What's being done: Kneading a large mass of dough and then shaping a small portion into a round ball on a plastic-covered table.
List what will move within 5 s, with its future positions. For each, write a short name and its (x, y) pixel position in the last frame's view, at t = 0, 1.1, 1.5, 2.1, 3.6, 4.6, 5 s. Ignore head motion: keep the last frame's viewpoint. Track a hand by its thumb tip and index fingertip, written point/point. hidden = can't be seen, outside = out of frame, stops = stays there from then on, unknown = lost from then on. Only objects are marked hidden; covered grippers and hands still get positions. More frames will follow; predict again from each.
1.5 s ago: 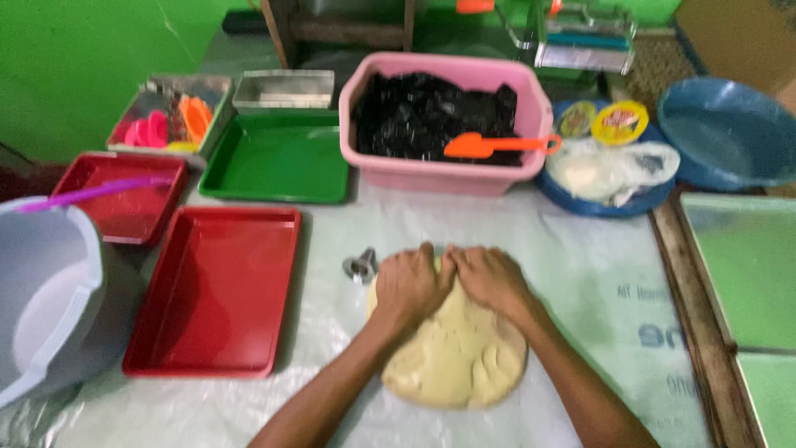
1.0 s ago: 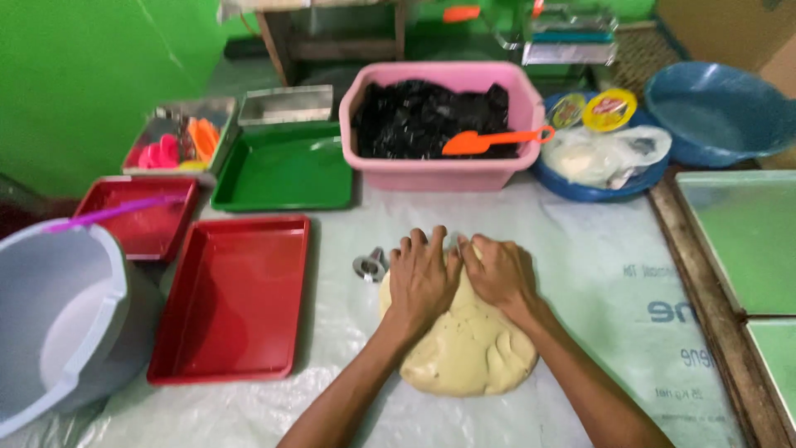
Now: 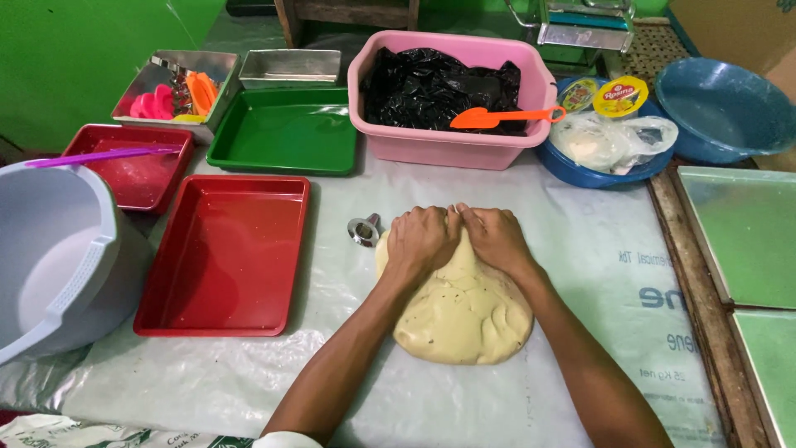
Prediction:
pale yellow dough: (458, 296) (454, 269) (457, 259) (460, 257) (459, 233) (456, 239) (457, 240)
left hand: (453, 212)/(441, 239) (447, 331)/(442, 275) (446, 241)/(431, 263) (467, 230)/(442, 194) (462, 213)/(440, 182) (436, 208)/(439, 206) (465, 172)/(452, 172)
right hand: (463, 206)/(473, 240) (443, 335)/(453, 270) (438, 270)/(467, 230) (462, 203)/(463, 223) (475, 198)/(485, 223) (441, 195)/(460, 194) (455, 207)/(467, 216)

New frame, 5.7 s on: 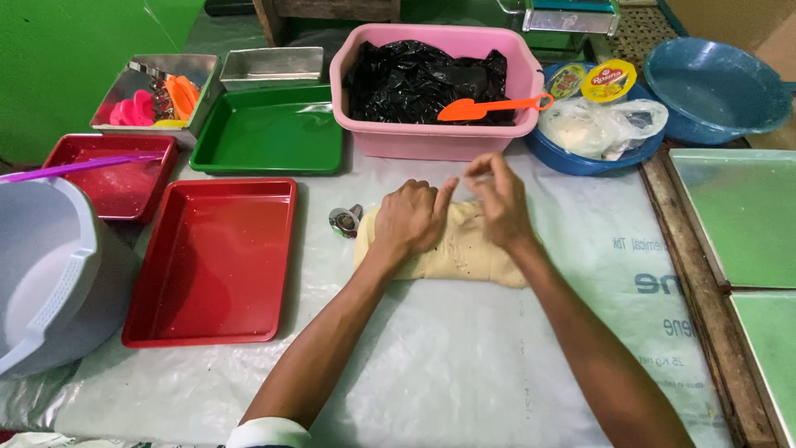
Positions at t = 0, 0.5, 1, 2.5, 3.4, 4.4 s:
left hand: (454, 186)/(432, 214) (435, 189)/(427, 217) (428, 196)/(411, 231) (398, 180)/(396, 214) (409, 196)/(399, 205) (479, 202)/(463, 223)
right hand: (470, 183)/(468, 174) (437, 191)/(463, 231) (439, 196)/(456, 225) (401, 206)/(424, 227) (483, 211)/(486, 210) (494, 193)/(501, 228)

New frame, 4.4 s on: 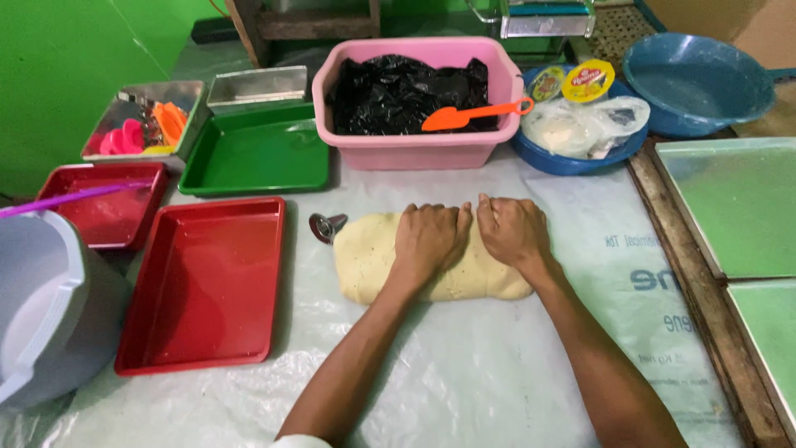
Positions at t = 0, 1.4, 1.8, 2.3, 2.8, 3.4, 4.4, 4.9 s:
pale yellow dough: (438, 256) (434, 264) (437, 266) (434, 270) (436, 268) (443, 268) (416, 264) (420, 266)
left hand: (467, 208)/(454, 230) (494, 202)/(476, 227) (489, 204)/(479, 233) (478, 205)/(472, 233) (491, 201)/(468, 202) (520, 331)/(511, 242) (478, 313)/(447, 259) (423, 229)/(408, 197)
right hand: (482, 198)/(493, 232) (506, 193)/(511, 241) (525, 191)/(509, 207) (502, 256)/(519, 242) (496, 235)/(517, 265) (528, 227)/(527, 261) (463, 210)/(458, 252) (434, 216)/(426, 195)

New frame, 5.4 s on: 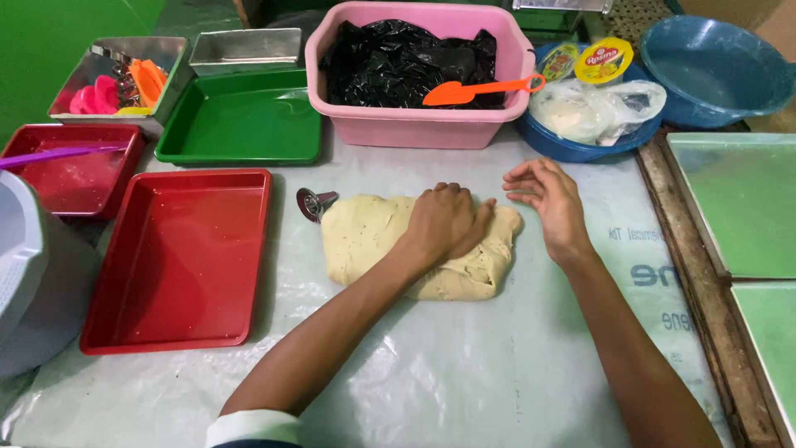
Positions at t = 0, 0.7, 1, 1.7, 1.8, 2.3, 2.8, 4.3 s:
pale yellow dough: (420, 246) (420, 248) (413, 256) (420, 260) (420, 258) (420, 257) (462, 257) (454, 251)
left hand: (491, 208)/(460, 206) (495, 199)/(465, 210) (400, 194)/(396, 193) (387, 175)/(356, 203) (374, 164)/(363, 202) (355, 253)/(329, 225) (485, 205)/(452, 188) (446, 202)/(410, 196)
right hand: (538, 163)/(514, 172) (498, 176)/(490, 183) (437, 184)/(431, 187) (399, 206)/(407, 214) (403, 199)/(414, 212) (409, 186)/(411, 203) (487, 142)/(442, 163) (464, 199)/(474, 210)

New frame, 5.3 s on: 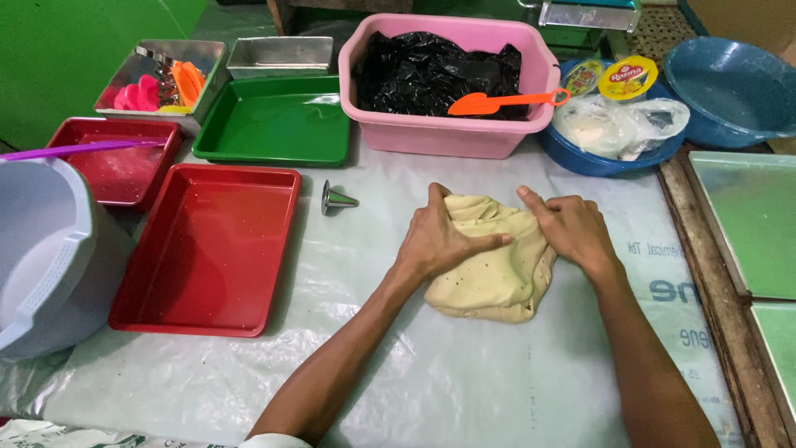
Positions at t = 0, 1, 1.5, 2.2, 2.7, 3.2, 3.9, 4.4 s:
pale yellow dough: (490, 258) (511, 269) (446, 205) (436, 219) (438, 228) (448, 226) (444, 228) (440, 229)
left hand: (513, 241)/(458, 204) (518, 216)/(465, 199) (439, 148)/(416, 156) (424, 202)/(416, 176) (444, 154)/(424, 175) (456, 181)/(422, 186) (417, 165)/(406, 167) (419, 173)/(412, 187)
right hand: (524, 195)/(538, 238) (526, 238)/(533, 236) (453, 150)/(462, 177) (415, 165)/(413, 163) (427, 211)/(420, 187) (487, 146)/(471, 144) (420, 155)/(443, 204) (434, 158)/(450, 199)

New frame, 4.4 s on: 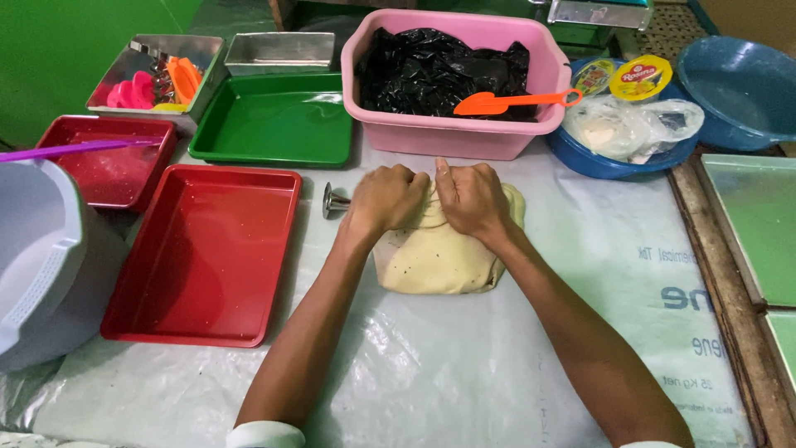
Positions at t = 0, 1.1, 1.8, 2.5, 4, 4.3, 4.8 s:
left hand: (425, 179)/(417, 192) (450, 174)/(438, 201) (484, 170)/(466, 190) (493, 174)/(470, 208) (486, 292)/(478, 188) stops
right hand: (441, 164)/(456, 205) (464, 165)/(486, 208) (497, 166)/(487, 195) (493, 166)/(497, 212) (492, 273)/(523, 266) (487, 279)/(519, 268) (494, 284)/(520, 265)

